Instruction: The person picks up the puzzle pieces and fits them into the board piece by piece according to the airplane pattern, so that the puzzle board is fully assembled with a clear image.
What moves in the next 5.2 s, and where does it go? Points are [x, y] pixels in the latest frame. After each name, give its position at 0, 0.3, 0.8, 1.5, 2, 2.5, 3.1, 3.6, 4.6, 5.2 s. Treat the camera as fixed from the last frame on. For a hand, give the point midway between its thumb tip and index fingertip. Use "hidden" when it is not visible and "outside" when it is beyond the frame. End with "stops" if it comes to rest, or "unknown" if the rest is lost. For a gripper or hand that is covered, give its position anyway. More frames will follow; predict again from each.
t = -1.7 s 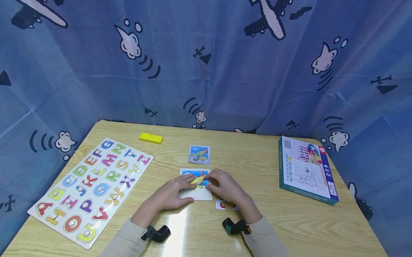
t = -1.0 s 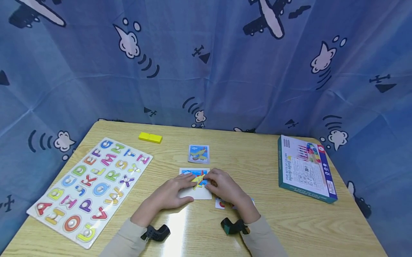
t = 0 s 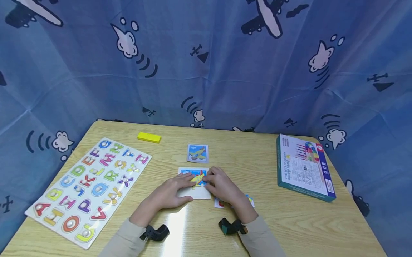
white puzzle piece with red propeller: [218, 203] [218, 203] [218, 203] [220, 202] [219, 202] [219, 202] [211, 198] [195, 192] [188, 191] [188, 191]
left hand: [202, 190] [200, 189] [193, 189] unknown
right hand: [210, 182] [211, 181] [213, 181] [228, 197] [227, 203] [227, 202] [218, 197] [203, 191] [194, 190] [194, 190]

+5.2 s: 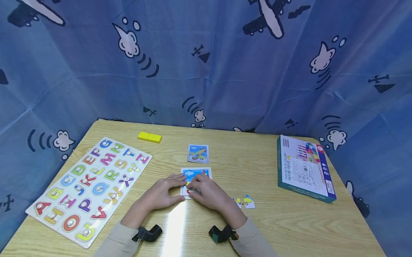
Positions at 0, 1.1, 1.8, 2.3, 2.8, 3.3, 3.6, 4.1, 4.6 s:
puzzle piece with yellow airplane body: [239, 202] hidden hidden [237, 202] [236, 202] [233, 198] [223, 194] [205, 191] [196, 190]
right hand: [195, 190] [202, 184] [231, 190] [240, 202] [242, 203] [239, 198] [230, 193] [213, 190] [204, 190]

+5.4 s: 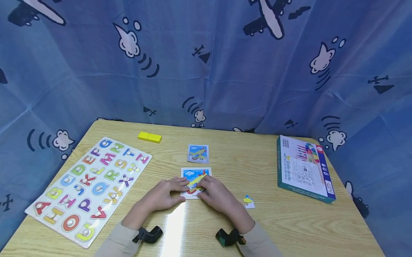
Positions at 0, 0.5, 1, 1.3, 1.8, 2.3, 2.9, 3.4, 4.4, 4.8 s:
right hand: [203, 191] [204, 191] [204, 191] [204, 190] [203, 191] [203, 190] [204, 189] [229, 190] [255, 203] [255, 203]

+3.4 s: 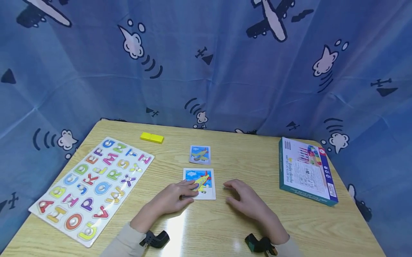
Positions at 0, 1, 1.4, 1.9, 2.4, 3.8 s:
puzzle piece with yellow wing tip: [250, 204] [250, 204] [250, 203] [241, 199] [219, 193] [207, 190]
right hand: [231, 191] [257, 204] [257, 204] [249, 200] [227, 194] [215, 192]

